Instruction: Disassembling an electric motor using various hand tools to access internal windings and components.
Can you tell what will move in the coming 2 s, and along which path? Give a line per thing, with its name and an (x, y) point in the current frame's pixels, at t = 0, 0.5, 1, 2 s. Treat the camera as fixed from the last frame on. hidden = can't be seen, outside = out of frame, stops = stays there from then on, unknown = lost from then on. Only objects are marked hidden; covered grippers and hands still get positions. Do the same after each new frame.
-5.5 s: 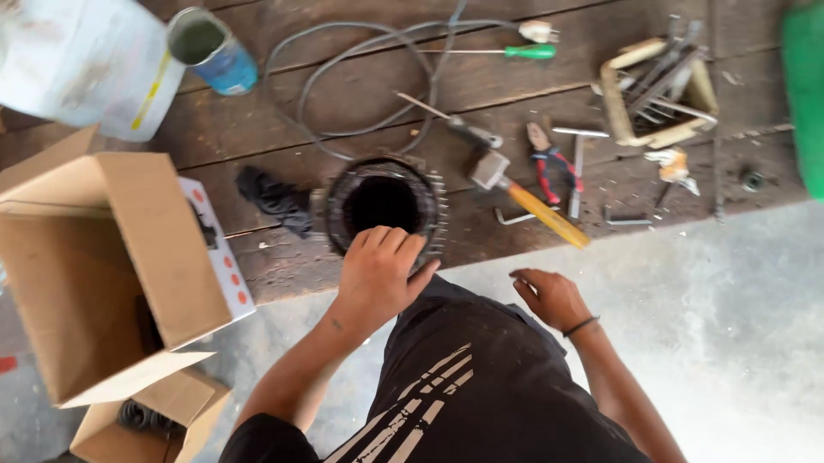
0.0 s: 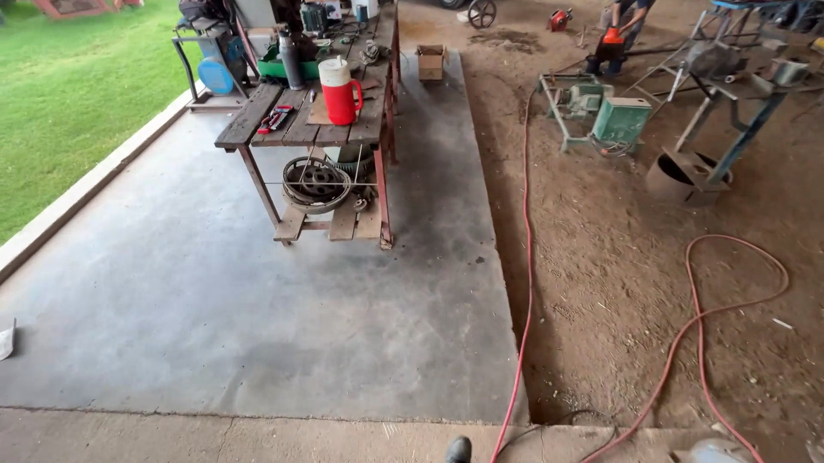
flat steel chisel with dark handle: hidden (364, 90) (364, 90) (342, 20)

